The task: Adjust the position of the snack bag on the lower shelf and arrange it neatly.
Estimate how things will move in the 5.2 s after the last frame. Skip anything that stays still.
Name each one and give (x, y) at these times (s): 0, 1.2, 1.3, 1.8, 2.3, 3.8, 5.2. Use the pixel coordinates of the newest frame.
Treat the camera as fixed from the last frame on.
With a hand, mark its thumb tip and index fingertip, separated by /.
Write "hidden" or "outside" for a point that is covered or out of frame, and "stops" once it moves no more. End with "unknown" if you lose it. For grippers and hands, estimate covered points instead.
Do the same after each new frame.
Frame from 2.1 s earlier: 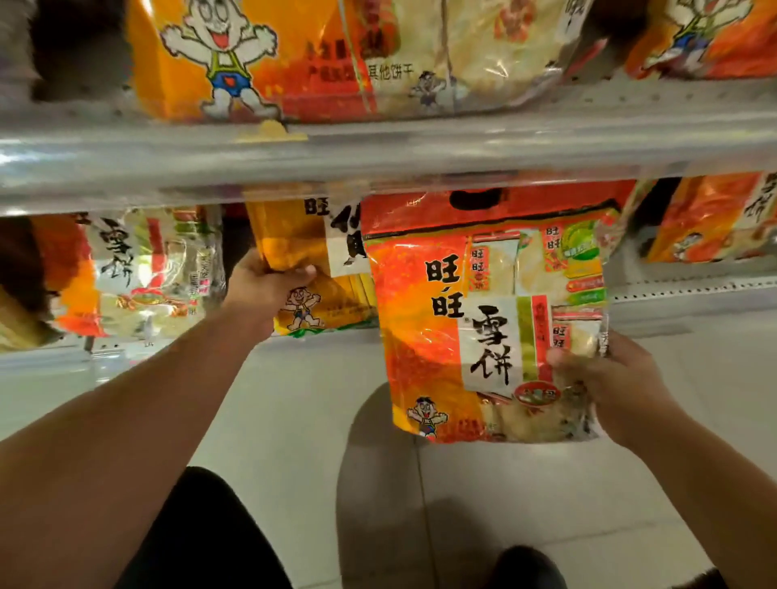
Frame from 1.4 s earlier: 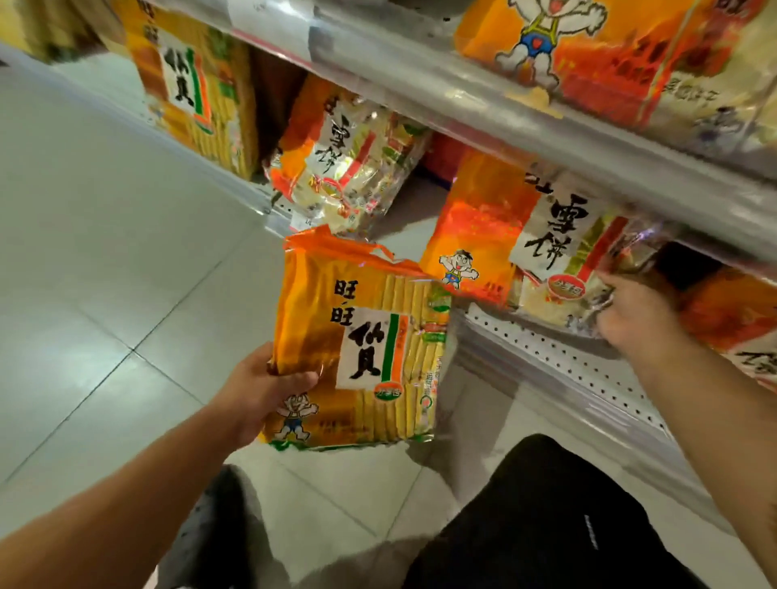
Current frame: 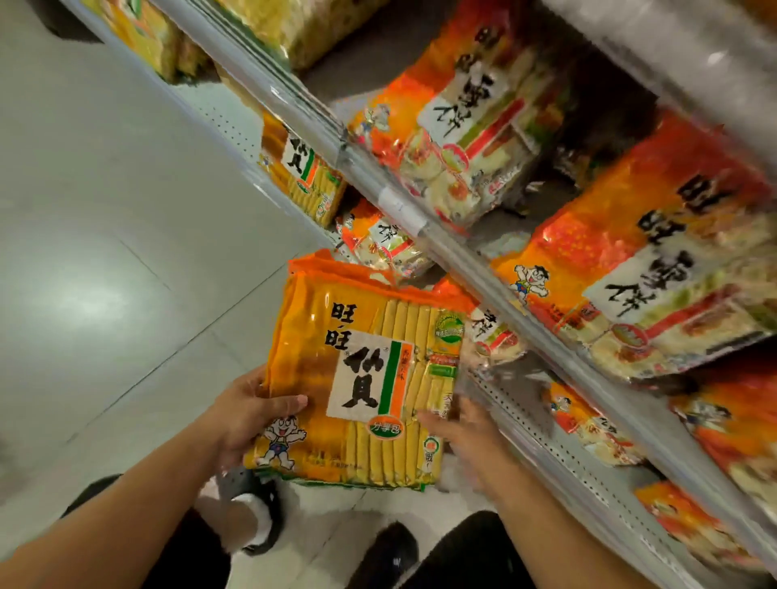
yellow-orange senbei rice cracker bag: (362, 376) outside outside (17, 60) (128, 116) (234, 87) (143, 6)
left hand: (306, 407)/(303, 380) outside outside outside (62, 88)/(57, 79) (199, 81)/(188, 53) unknown
right hand: (416, 417)/(424, 399) outside outside (19, 36)/(37, 34) (118, 122)/(128, 119) (247, 119)/(252, 113) unknown

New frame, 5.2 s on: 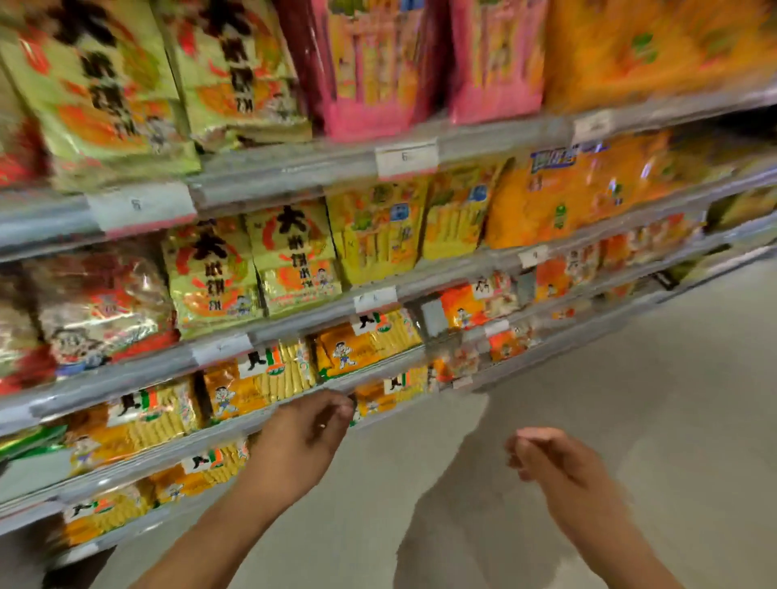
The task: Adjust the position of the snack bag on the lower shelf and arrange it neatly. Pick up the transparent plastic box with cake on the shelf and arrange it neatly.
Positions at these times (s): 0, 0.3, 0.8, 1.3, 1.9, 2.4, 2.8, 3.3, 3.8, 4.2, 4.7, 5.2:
left hand: (347, 408)/(355, 420) (493, 393)/(501, 408) (526, 319)/(543, 309) (711, 54)/(726, 56) outside outside outside outside outside outside outside outside
right hand: (518, 453)/(512, 448) (739, 470)/(740, 461) outside outside outside outside outside outside outside outside outside outside

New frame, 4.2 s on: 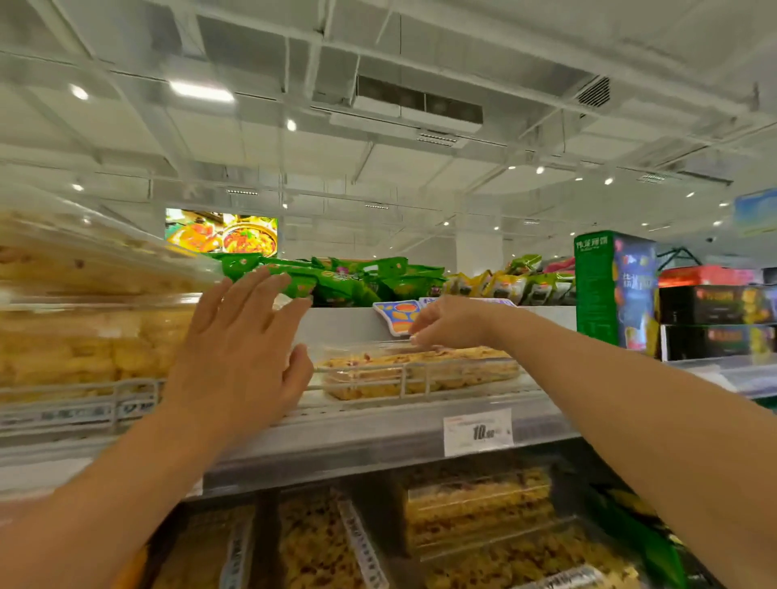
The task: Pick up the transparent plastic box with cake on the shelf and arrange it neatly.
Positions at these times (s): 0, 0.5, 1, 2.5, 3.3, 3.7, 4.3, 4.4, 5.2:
clear box of cranberry cake: (415, 372) (424, 371) (436, 350) (408, 343) (428, 338) stops
clear box of cranberry cake: (85, 253) (85, 253) (85, 253) (85, 253) (13, 254) (90, 258) (378, 366) (407, 352) (451, 290)
left hand: (295, 349)/(296, 307) (300, 346)/(284, 297) (293, 346)/(279, 298) (285, 343)/(275, 287) (98, 430)/(109, 390) (69, 418)/(98, 381) (310, 358)/(338, 349) (366, 344)/(376, 338) (404, 258)/(423, 221)
right hand: (409, 340)/(407, 337) (393, 346)/(393, 348) (410, 342)/(416, 315) (342, 320)/(346, 267) (11, 304)/(33, 210) (95, 322)/(66, 259) (432, 419)/(378, 353) (480, 422)/(450, 351) (541, 291)/(551, 270)

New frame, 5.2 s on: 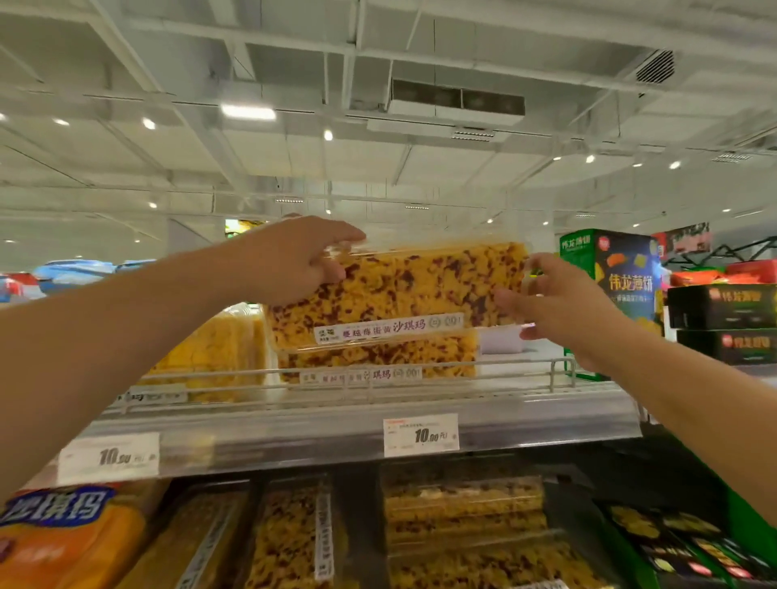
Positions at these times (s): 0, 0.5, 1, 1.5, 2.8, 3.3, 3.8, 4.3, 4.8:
clear box of cranberry cake: (398, 295) (381, 340) (385, 348) (372, 343) stops
clear box of cranberry cake: (295, 534) (295, 534) (295, 534) (295, 534) outside outside (469, 522) (484, 533) (485, 542)
left hand: (344, 266)/(368, 230) (334, 312)/(356, 280) (340, 337)/(356, 291) (297, 444)/(298, 397) outside outside (391, 530)/(389, 497) (410, 554)/(407, 500) outside/(383, 499)
right hand: (492, 295)/(503, 273) (470, 342)/(473, 327) (468, 340)/(473, 347) (462, 447)/(466, 390) outside (448, 566)/(462, 508) (565, 542)/(551, 510) (587, 559)/(566, 498) (600, 566)/(575, 503)

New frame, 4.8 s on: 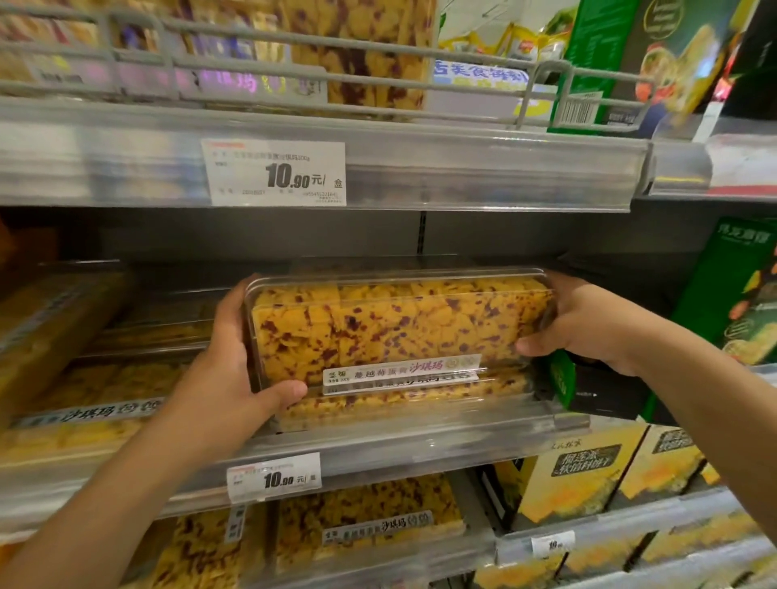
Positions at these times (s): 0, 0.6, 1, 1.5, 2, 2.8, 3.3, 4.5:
clear box of cranberry cake: (401, 332) (400, 331) (399, 331) (364, 341) stops
clear box of yellow almond cake: (49, 334) (49, 334) (49, 334) (49, 334) (49, 334) (106, 326) (140, 326) (108, 334)
left hand: (307, 387)/(250, 276) (312, 390)/(245, 275) (315, 387)/(247, 280) (86, 454)/(94, 448) outside outside outside outside
right hand: (516, 355)/(509, 296) (522, 345)/(502, 252) (516, 334)/(490, 250) unknown

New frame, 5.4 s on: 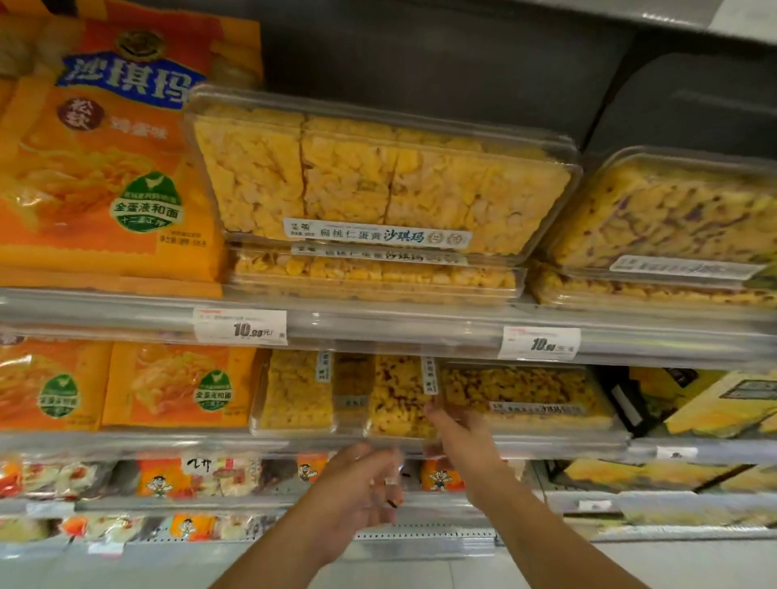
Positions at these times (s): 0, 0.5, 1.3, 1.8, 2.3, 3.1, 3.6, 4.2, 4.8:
clear box of cranberry cake: (403, 396) (400, 410) (480, 481) (540, 399) (541, 386) (542, 391) (544, 391) (551, 385) (551, 385)
left hand: (406, 458)/(393, 455) (413, 436)/(410, 440) (422, 537)/(401, 486) (458, 389)/(455, 363) (481, 405)/(440, 350) (477, 415)/(451, 360) (476, 416)/(460, 369) (348, 470)/(349, 461) (284, 401)/(277, 412)
right hand: (426, 403)/(430, 408) (410, 438)/(406, 448) (561, 464)/(555, 444) (610, 420)/(614, 403) (605, 400)/(606, 367) (605, 420)/(607, 391) (601, 425)/(605, 394) (473, 505)/(464, 481) (299, 401)/(304, 416)

